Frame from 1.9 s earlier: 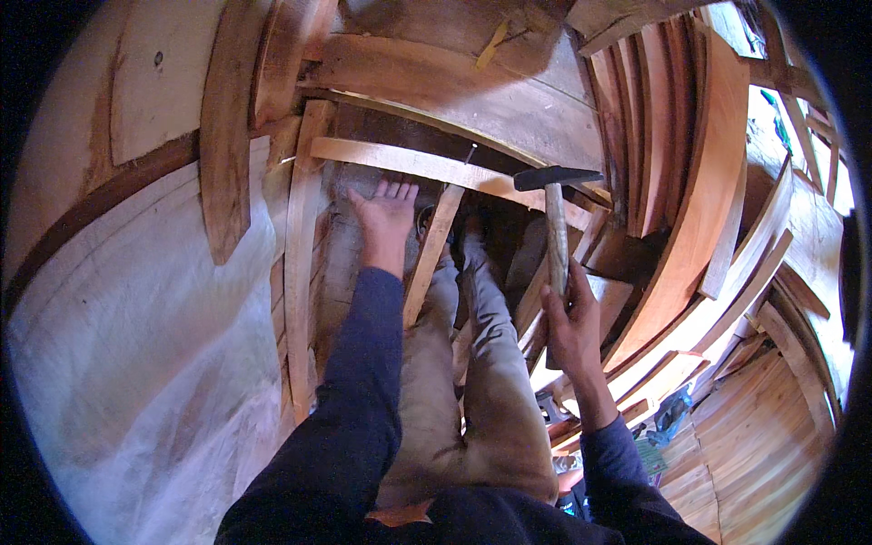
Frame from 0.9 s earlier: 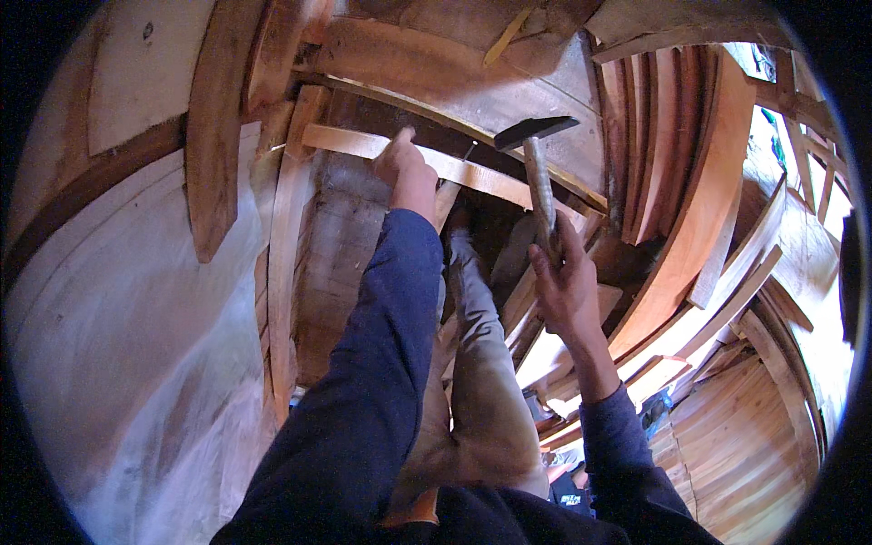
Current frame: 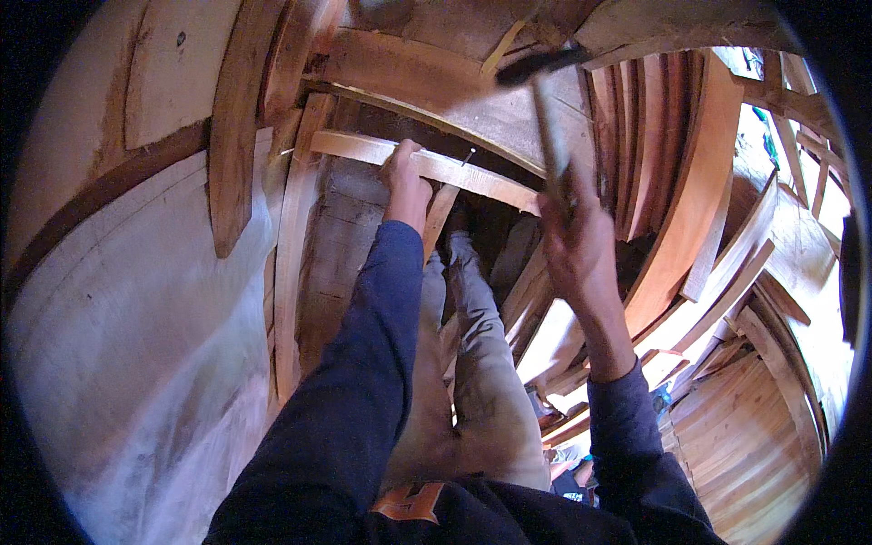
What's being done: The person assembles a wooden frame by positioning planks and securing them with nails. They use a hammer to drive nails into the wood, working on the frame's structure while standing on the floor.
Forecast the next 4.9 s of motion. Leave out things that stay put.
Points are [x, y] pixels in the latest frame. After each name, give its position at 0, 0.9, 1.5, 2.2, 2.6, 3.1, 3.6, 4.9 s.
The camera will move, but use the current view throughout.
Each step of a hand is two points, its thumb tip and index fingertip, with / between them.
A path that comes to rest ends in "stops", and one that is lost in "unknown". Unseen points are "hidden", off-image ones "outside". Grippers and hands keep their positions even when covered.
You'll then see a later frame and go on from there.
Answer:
hammer with wooden handle: [549, 125] [514, 172] [555, 148] [550, 196] [492, 254] [471, 231] [473, 231] [480, 227]
left hand: [414, 144]/[411, 147] [417, 141]/[415, 143] [417, 145]/[416, 146] [420, 169]/[419, 175] [432, 168]/[414, 184] [395, 154]/[389, 182] [389, 153]/[391, 170] [419, 142]/[392, 150]
right hand: [547, 206]/[563, 164] [536, 215]/[550, 178] [545, 216]/[564, 180] [541, 264]/[561, 229] [483, 285]/[482, 277] [470, 243]/[468, 239] [467, 245]/[463, 232] [476, 250]/[475, 243]

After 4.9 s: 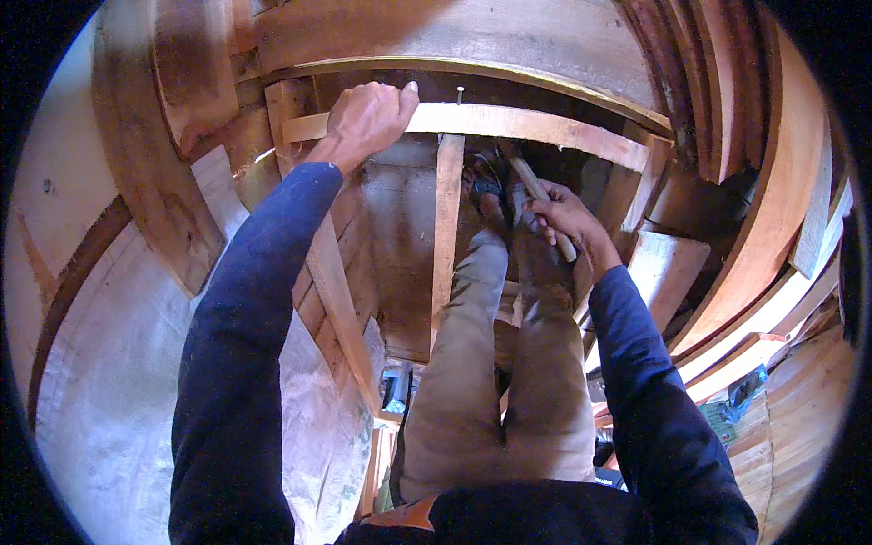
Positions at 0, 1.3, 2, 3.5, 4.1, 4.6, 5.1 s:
hammer with wooden handle: [527, 177] [501, 174] [475, 194] [527, 183] [526, 188] [525, 196] [547, 216]
left hand: [412, 94]/[389, 111] [413, 83]/[389, 110] [431, 96]/[398, 118] [411, 111]/[431, 134] [406, 110]/[425, 125] [405, 120]/[422, 138] [414, 111]/[447, 133]
right hand: [527, 207]/[526, 197] [489, 208]/[489, 200] [471, 149]/[450, 151] [513, 208]/[519, 207] [526, 224]/[521, 210] [520, 236]/[520, 236] [538, 263]/[544, 245]

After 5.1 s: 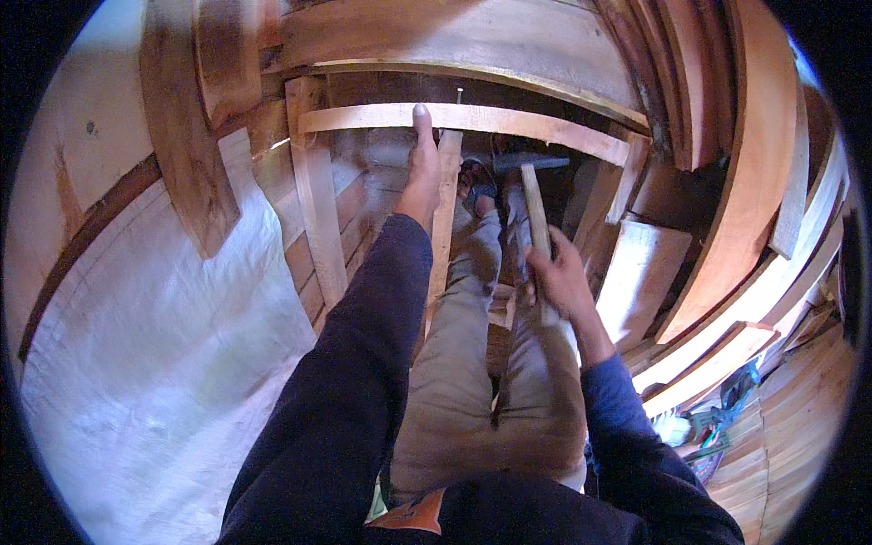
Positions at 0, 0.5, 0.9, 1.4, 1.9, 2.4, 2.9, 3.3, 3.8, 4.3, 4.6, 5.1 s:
hammer with wooden handle: [535, 207] [511, 158] [510, 169] [515, 156] [570, 67] [521, 176] [599, 163] [650, 178] [667, 174] [657, 168] [639, 180] [331, 133]
left hand: [416, 109]/[445, 132] [424, 103]/[442, 132] [431, 107]/[446, 131] [434, 105]/[458, 122] [432, 109]/[454, 123] [427, 108]/[453, 126] [423, 107]/[444, 134] [425, 110]/[447, 130] [438, 110]/[461, 137] [431, 107]/[455, 122] [438, 113]/[458, 128] [475, 126]/[477, 136]
right hand: [528, 250]/[533, 235] [525, 222]/[537, 185] [522, 225]/[531, 185] [533, 211]/[540, 177] [536, 172]/[564, 135] [519, 219]/[528, 196] [584, 233]/[600, 215] [641, 243]/[656, 240] [643, 227]/[655, 226] [642, 231]/[654, 228] [640, 239]/[650, 234] [379, 142]/[385, 125]

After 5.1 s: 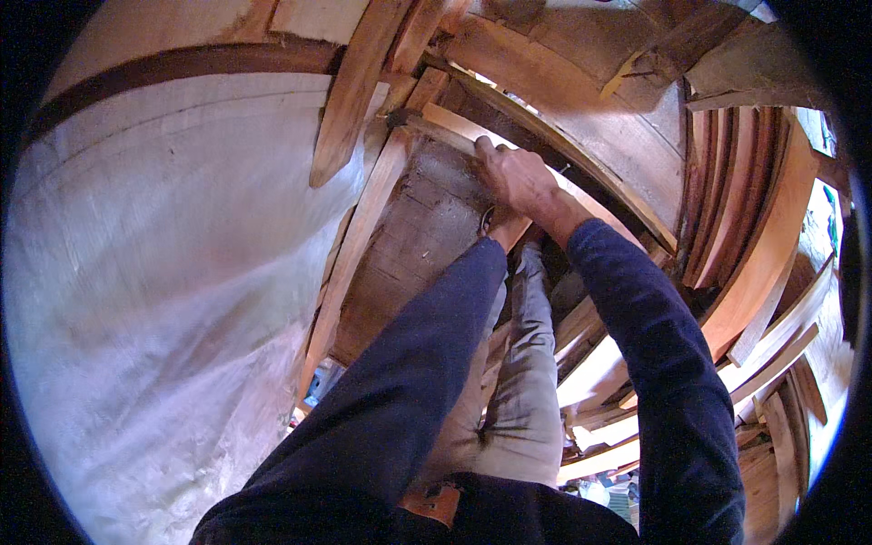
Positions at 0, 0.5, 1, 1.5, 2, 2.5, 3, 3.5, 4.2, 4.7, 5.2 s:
hammer with wooden handle: [443, 136] [448, 137] [581, 295] [558, 261] [576, 262] [579, 256] [567, 259] [575, 267] [636, 307] [662, 278] [668, 278]
left hand: [540, 189]/[530, 195] [531, 189]/[525, 198] [527, 186]/[510, 182] [600, 221]/[609, 209] [600, 224]/[609, 212] [606, 222]/[617, 209] [599, 229]/[610, 216] [604, 230]/[618, 214] [562, 175]/[589, 184] [568, 179]/[590, 188] [568, 179]/[591, 188]
right hand: [481, 167]/[491, 157] [496, 172]/[495, 158] [552, 336]/[556, 331] [540, 256]/[542, 263] [551, 263]/[559, 264] [551, 266]/[558, 263] [543, 265]/[552, 263] [553, 273]/[556, 271] [607, 344]/[624, 333] [656, 316]/[663, 313] [657, 312]/[663, 310]

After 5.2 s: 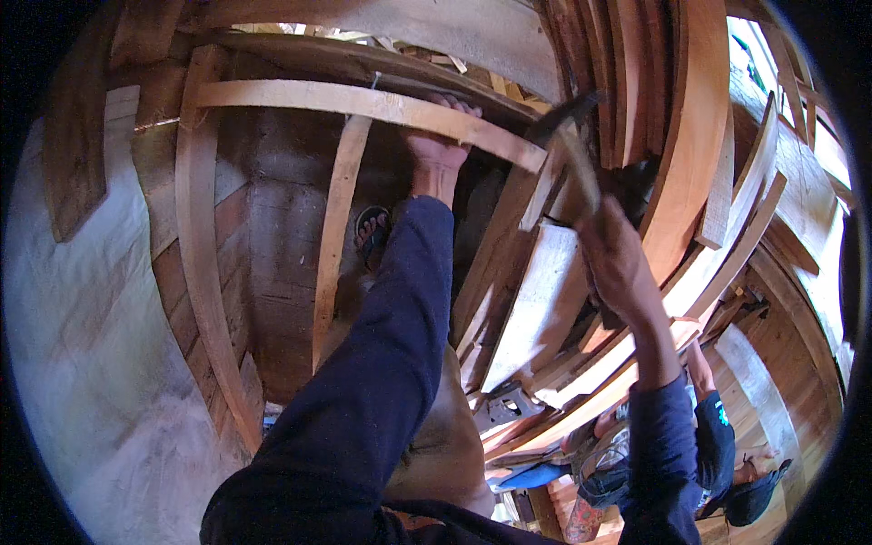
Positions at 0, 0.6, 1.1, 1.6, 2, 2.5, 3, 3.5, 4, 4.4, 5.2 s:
hammer with wooden handle: [579, 163] [593, 159] [597, 152] [454, 273] [449, 215] [463, 200] [446, 218] [443, 232] [484, 146] [448, 80] [455, 16]
left hand: [407, 104]/[437, 101] [407, 108]/[440, 106] [410, 104]/[440, 105] [401, 107]/[432, 108] [403, 98]/[426, 102] [393, 94]/[423, 95] [386, 146]/[418, 147] [333, 69]/[338, 97] [339, 89]/[346, 102] [345, 87]/[363, 98] [342, 91]/[355, 102]
right hand: [582, 215]/[590, 210] [586, 221]/[592, 212] [594, 214]/[595, 211] [451, 315]/[451, 313] [428, 226]/[433, 229] [434, 222]/[443, 218] [432, 246]/[435, 246] [437, 279]/[438, 278] [472, 225]/[483, 209] [449, 156]/[466, 135] [454, 98]/[477, 82]

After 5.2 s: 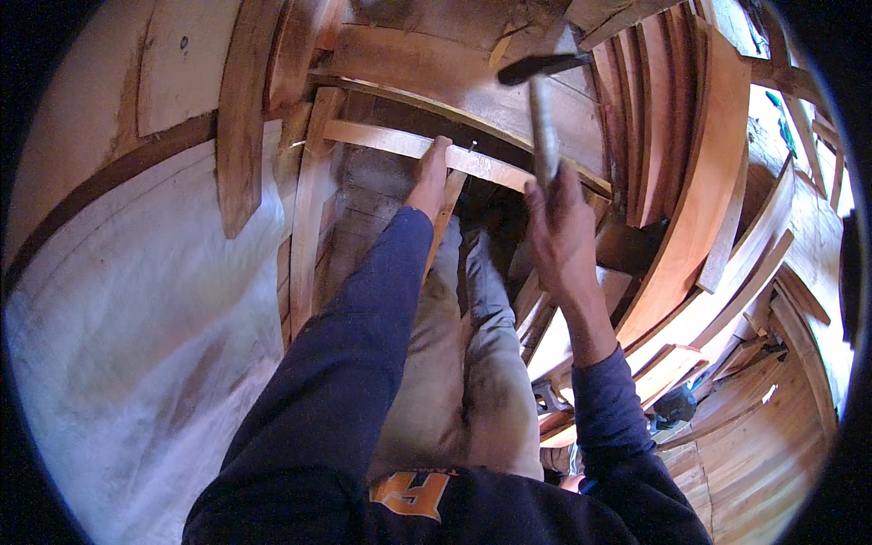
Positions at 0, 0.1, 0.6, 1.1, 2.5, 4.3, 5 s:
hammer with wooden handle: [542, 125] [564, 113] [567, 192] [539, 149] [519, 168] [547, 152] [509, 167]
right hand: [536, 188]/[551, 175] [545, 175]/[563, 164] [531, 220]/[531, 214] [517, 191]/[536, 182] [511, 203]/[525, 204] [521, 192]/[536, 195] [509, 205]/[521, 202]

